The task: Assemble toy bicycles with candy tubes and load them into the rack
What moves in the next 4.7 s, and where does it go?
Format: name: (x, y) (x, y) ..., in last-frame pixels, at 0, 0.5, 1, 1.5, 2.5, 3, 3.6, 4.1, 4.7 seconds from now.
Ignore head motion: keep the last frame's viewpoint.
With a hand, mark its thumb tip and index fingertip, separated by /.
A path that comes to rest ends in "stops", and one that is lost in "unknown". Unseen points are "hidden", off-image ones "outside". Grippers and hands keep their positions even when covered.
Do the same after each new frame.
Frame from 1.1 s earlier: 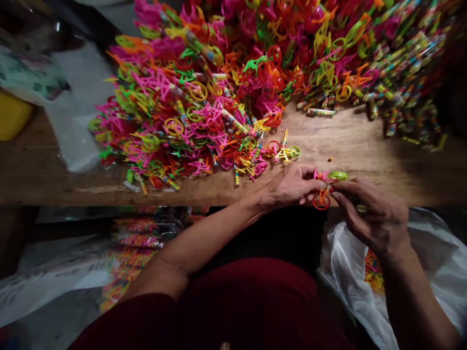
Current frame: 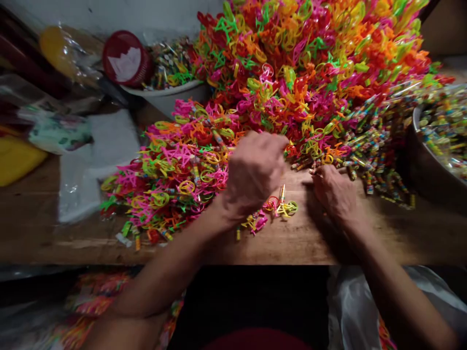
yellow toy bicycle with lime wheels: hidden hidden (312, 183) (331, 221) (332, 240) (333, 242) hidden hidden hidden
candy tube: (314, 171) (355, 198) (334, 194) (345, 223) (343, 242) (334, 244) hidden hidden hidden
left hand: (271, 152)/(279, 143) (317, 139)/(319, 131) (320, 169)/(312, 163) (336, 224)/(332, 208) (347, 244)/(334, 230) (345, 247)/(334, 234) (299, 171)/(293, 174) (321, 148)/(312, 151) (353, 187)/(334, 192)
right hand: (316, 177)/(317, 176) (347, 203)/(340, 197) (337, 203)/(325, 193) (342, 223)/(333, 215) (342, 246)/(332, 237) (344, 247)/(332, 242) (347, 216)/(339, 203) (327, 161)/(328, 168) (330, 192)/(326, 189)

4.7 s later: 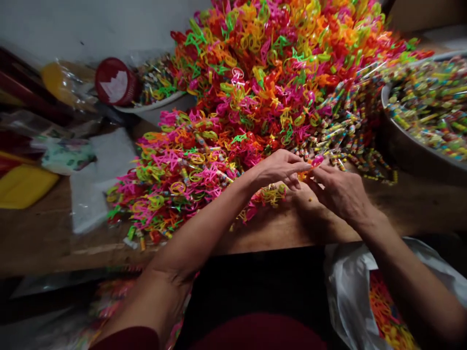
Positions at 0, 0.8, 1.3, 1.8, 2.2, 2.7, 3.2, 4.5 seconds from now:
orange toy bicycle with pink and yellow wheels: (309, 168) (302, 186) (304, 196) (311, 206) (316, 214) (314, 217) (273, 193) hidden
candy tube: (322, 163) (311, 190) (319, 201) (327, 210) (331, 216) (321, 218) (293, 197) hidden
left hand: (324, 169)/(312, 177) (302, 190)/(305, 190) (306, 201)/(310, 201) (312, 211)/(314, 210) (318, 217)/(320, 219) (318, 222)/(316, 223) (276, 198)/(273, 204) (307, 123)/(304, 119)
right hand: (310, 178)/(308, 176) (309, 191)/(307, 188) (313, 205)/(314, 198) (320, 215)/(316, 206) (325, 223)/(318, 214) (325, 224)/(314, 222) (326, 193)/(327, 183) (332, 173)/(335, 176)

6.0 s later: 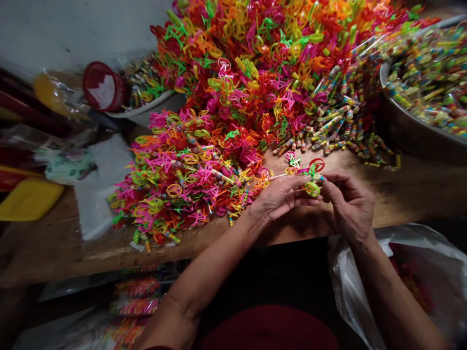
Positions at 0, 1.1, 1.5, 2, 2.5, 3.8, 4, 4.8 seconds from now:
green toy bicycle with red and lime wheels: (314, 178) (315, 187) (322, 185) (318, 205) (306, 196) hidden hidden hidden
candy tube: (322, 180) (321, 190) (331, 193) (326, 225) (313, 220) hidden hidden hidden
pink toy bicycle with pink and lime wheels: hidden (303, 178) (313, 174) (314, 187) (328, 175) (300, 175) (302, 173) (306, 185)
candy tube: hidden hidden hidden hidden hidden hidden (334, 144) (313, 185)
left hand: (309, 179)/(317, 181) (324, 189)/(316, 189) (327, 186)/(320, 188) (324, 203)/(324, 206) (305, 190)/(299, 199) (304, 181)/(303, 182) (304, 181)/(304, 178) (308, 182)/(308, 192)
right hand: (322, 183)/(320, 178) (324, 196)/(318, 193) (341, 200)/(336, 187) (319, 200)/(309, 182) (332, 169)/(330, 169) (336, 151)/(331, 152) (337, 145)/(335, 143) (320, 191)/(314, 183)

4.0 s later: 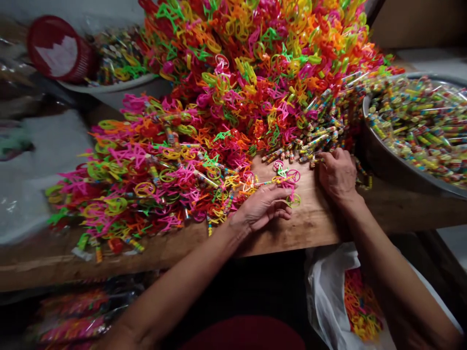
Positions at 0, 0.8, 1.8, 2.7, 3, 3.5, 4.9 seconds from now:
pink toy bicycle with pink and lime wheels: (290, 186) (293, 198) (301, 208) (298, 207) (298, 209) (199, 121) hidden
candy tube: (320, 159) (300, 198) (309, 209) (304, 208) (303, 214) (216, 142) hidden
green toy bicycle with pink and yellow wheels: (280, 171) (280, 171) (280, 171) (280, 171) (280, 171) (280, 171) (294, 179)
left hand: (291, 193)/(291, 190) (296, 196)/(295, 205) (303, 201)/(303, 213) (298, 200)/(301, 210) (300, 201)/(303, 210) (201, 128)/(199, 133) (292, 186)/(295, 184)
right hand: (323, 161)/(320, 159) (306, 205)/(301, 197) (308, 215)/(301, 206) (303, 215)/(296, 207) (303, 215)/(295, 208) (294, 176)/(293, 176) (335, 175)/(328, 173)

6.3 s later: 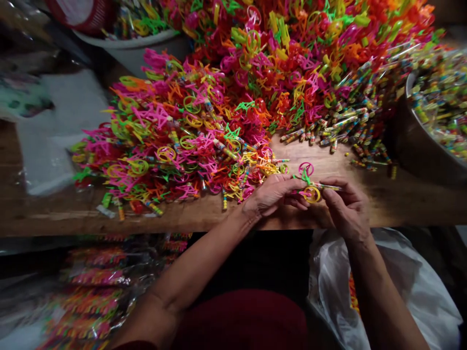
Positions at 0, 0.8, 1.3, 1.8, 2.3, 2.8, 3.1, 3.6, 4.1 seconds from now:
green toy bicycle with pink and yellow wheels: (309, 182) (317, 191) (317, 199) (236, 108) hidden hidden hidden hidden hidden
candy tube: (328, 187) (327, 195) (328, 201) (253, 115) hidden hidden hidden hidden hidden
handful of candy tubes: hidden hidden hidden hidden (300, 128) (317, 130) (364, 159) (356, 160) (371, 162)
left hand: (310, 186)/(312, 190) (327, 195)/(321, 197) (316, 202)/(315, 205) (234, 110)/(229, 121) (238, 111)/(239, 99) (301, 107)/(306, 108) (348, 124)/(348, 121) (344, 144)/(342, 142) (350, 118)/(353, 110)
right hand: (323, 190)/(319, 184) (333, 194)/(324, 192) (328, 200)/(320, 199) (314, 160)/(310, 156) (289, 141)/(286, 142) (321, 136)/(313, 138) (364, 159)/(357, 157) (350, 159)/(343, 156) (366, 157)/(357, 164)

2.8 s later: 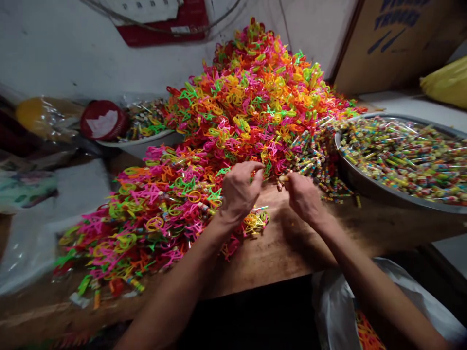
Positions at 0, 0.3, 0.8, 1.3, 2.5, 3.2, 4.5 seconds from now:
handful of candy tubes: (285, 179) (330, 195) (323, 198) (335, 197) (336, 198) (337, 197) (317, 194)
left hand: (262, 171)/(267, 169) (308, 170)/(308, 167) (309, 186)/(309, 184) (308, 165)/(309, 159) (277, 157)/(269, 145) (269, 166)/(268, 163) (300, 208)/(300, 202)
right hand: (289, 183)/(285, 184) (329, 195)/(325, 193) (317, 198)/(313, 195) (329, 194)/(327, 200) (328, 196)/(328, 204) (325, 196)/(329, 202) (305, 192)/(314, 199)

